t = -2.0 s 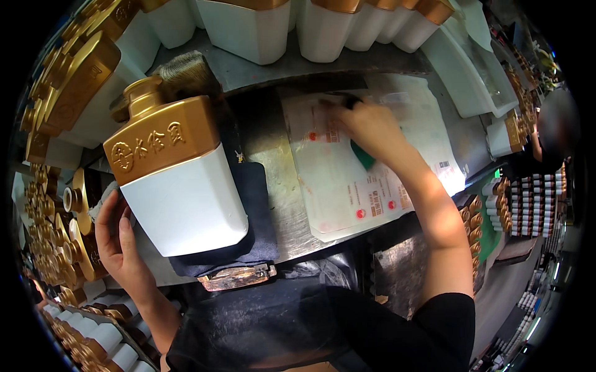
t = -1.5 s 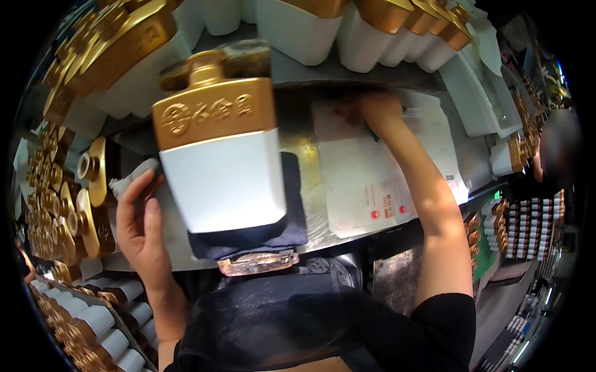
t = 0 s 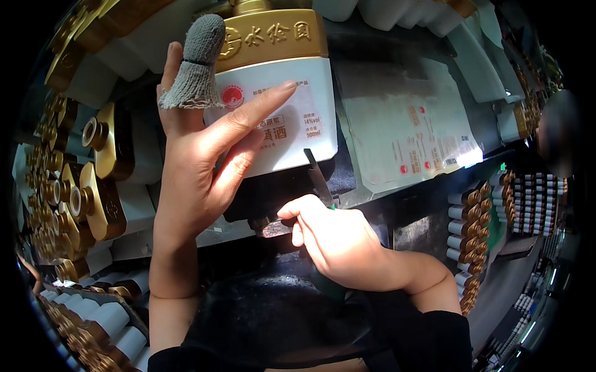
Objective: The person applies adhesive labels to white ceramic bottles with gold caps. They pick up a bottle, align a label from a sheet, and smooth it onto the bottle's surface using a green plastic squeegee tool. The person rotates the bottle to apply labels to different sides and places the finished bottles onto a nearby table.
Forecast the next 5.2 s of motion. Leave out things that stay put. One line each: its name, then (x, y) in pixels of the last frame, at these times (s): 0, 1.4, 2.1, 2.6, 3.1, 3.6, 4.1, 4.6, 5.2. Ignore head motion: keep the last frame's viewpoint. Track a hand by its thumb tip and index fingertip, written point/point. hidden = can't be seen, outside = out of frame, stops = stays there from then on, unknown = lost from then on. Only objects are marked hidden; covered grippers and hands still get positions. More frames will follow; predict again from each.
green plastic squeegee: (330, 284) (314, 280) (313, 278) (378, 190) (365, 187) (377, 172) (367, 187) (358, 187) (346, 187)
thin dark metal blade: (319, 179) (324, 173) (324, 172) hidden hidden hidden (414, 130) (402, 125) (388, 119)
clear label with red logo and lettering: (270, 116) (285, 116) (285, 115) (276, 115) stops
left hand: (228, 134)/(273, 92) (252, 127)/(299, 100) (255, 127)/(302, 97) (217, 143)/(191, 79) (249, 145)/(200, 78) (249, 139)/(203, 76) (226, 144)/(186, 84) (217, 150)/(182, 94) (211, 149)/(178, 93)
right hand: (303, 227)/(292, 212) (292, 219)/(282, 200) (293, 216)/(282, 198) (346, 118)/(352, 112) (316, 120)/(342, 116) (357, 85)/(353, 94) (369, 176)/(376, 166) unknown

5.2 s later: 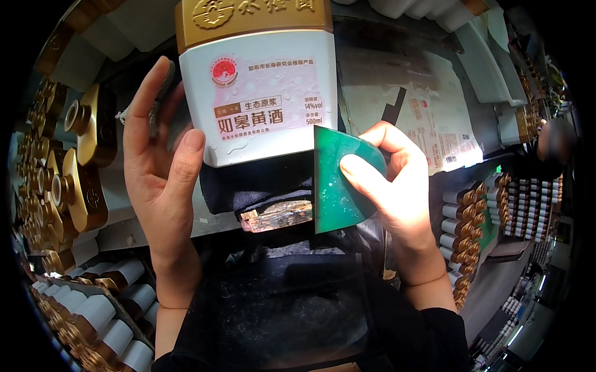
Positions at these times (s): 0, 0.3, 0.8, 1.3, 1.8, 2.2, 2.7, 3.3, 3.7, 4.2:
green plastic squeegee: (345, 180) (353, 183) (335, 223) (343, 179) (344, 178) (344, 178) (345, 177) (409, 113) outside (248, 202)
thin dark metal blade: (394, 108) (406, 109) (470, 172) (405, 109) (403, 107) (401, 107) (402, 106) (426, 73) outside (384, 198)
left hand: (193, 133)/(160, 71) (171, 139)/(140, 87) (322, 239)/(328, 223) (174, 174)/(214, 194) (174, 168)/(210, 190) (174, 167)/(212, 187) (176, 165)/(213, 188) (182, 157)/(138, 99) (221, 139)/(170, 66) (173, 134)/(171, 79)
right hand: (341, 165)/(350, 155) (355, 170)/(369, 156) (371, 234)/(368, 185) (345, 169)/(350, 154) (345, 168)/(347, 152) (345, 166)/(347, 151) (345, 162)/(347, 149) (414, 102)/(413, 47) (259, 19)/outside (303, 154)/(303, 146)

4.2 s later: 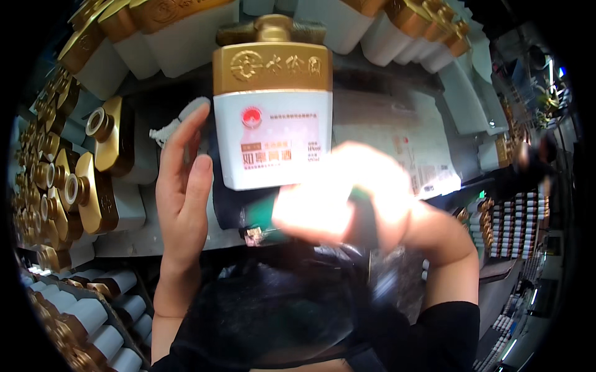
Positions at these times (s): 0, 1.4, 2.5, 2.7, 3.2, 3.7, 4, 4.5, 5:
white ceramic bottle with gold top: (273, 112) (264, 113) (230, 123) (228, 125) (219, 128) (215, 126) (243, 118) (274, 119) (285, 144)
green plastic squeegee: (265, 216) (340, 213) (430, 173) (430, 171) (450, 158) (450, 154) (456, 162) (455, 175) (392, 193)
thin dark metal blade: (363, 216) (383, 168) (444, 133) (441, 129) (471, 126) (458, 123) (478, 131) (479, 119) (453, 30)
clear label with red logo and lettering: (279, 139) (279, 139) (279, 139) (279, 139) (279, 139) (279, 139) (279, 139) (280, 158) (288, 189)
thin gold decal strip: hidden hidden hidden hidden hidden (440, 138) (454, 139) (445, 134) (296, 70)
left hand: (201, 158)/(201, 110) (165, 128)/(169, 89) (140, 94)/(144, 65) (136, 96)/(141, 66) (129, 100)/(135, 72) (126, 105)/(137, 77) (181, 38)/(191, 16) (245, 14)/(254, 14) (239, 52)/(252, 61)
right hand: (307, 183)/(309, 178) (354, 216)/(349, 202) (433, 144)/(427, 131) (430, 141)/(424, 128) (451, 132)/(451, 126) (442, 135)/(444, 138) (457, 138)/(457, 140) (447, 132)/(442, 133) (352, 84)/(330, 70)

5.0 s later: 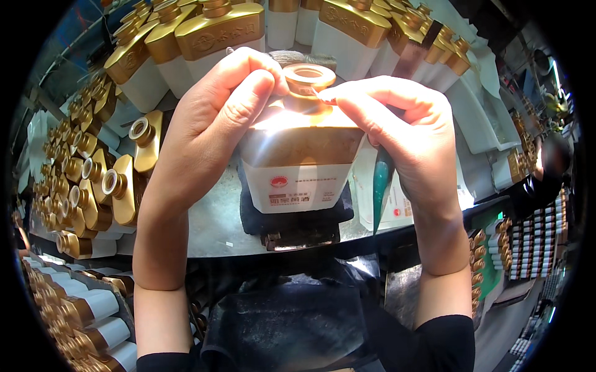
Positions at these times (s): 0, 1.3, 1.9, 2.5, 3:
white ceramic bottle with gold top: (300, 153) (300, 152) (295, 150) (296, 140) (297, 144)
green plastic squeegee: (381, 186) (388, 191) (369, 185) (395, 168) (382, 163)
thin dark metal blade: (416, 51) (401, 27) (412, 39) (358, 26) (374, 29)
thin gold decal strip: (305, 97) (312, 109) (305, 106) (310, 94) (308, 90)
left hand: (266, 83)/(275, 90) (297, 121)/(295, 112) (290, 116)/(301, 98) (287, 104)/(276, 102) unknown
right hand: (344, 104)/(329, 95) (339, 110)/(324, 75) (319, 114)/(326, 87) (332, 101)/(343, 91) (332, 95)/(343, 92)

